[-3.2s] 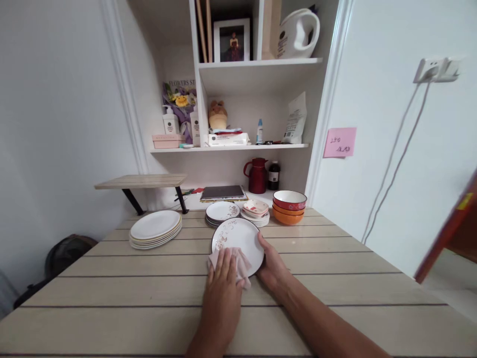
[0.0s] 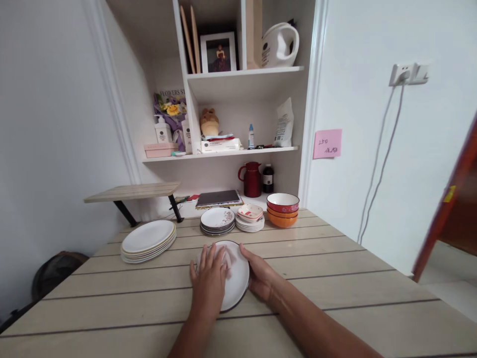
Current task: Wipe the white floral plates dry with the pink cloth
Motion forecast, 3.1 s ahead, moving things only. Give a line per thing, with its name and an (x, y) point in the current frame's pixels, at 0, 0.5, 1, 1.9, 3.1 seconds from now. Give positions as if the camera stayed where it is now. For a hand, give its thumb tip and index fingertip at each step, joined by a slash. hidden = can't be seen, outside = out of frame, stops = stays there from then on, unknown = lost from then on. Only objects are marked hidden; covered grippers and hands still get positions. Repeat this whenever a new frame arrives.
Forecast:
white floral plate with dark rim: (223, 275) (224, 273) (225, 269) (226, 266) (232, 255)
pink cloth: (220, 261) (220, 266) (223, 267) (223, 264) (239, 269)
left hand: (219, 266)/(225, 250) (221, 269)/(221, 254) (221, 272)/(222, 256) (222, 273)/(217, 260) (240, 279)/(248, 271)
right hand: (238, 246)/(226, 253) (238, 245)/(227, 254) (241, 244)/(230, 251) (242, 245)/(230, 251) (251, 240)/(235, 244)

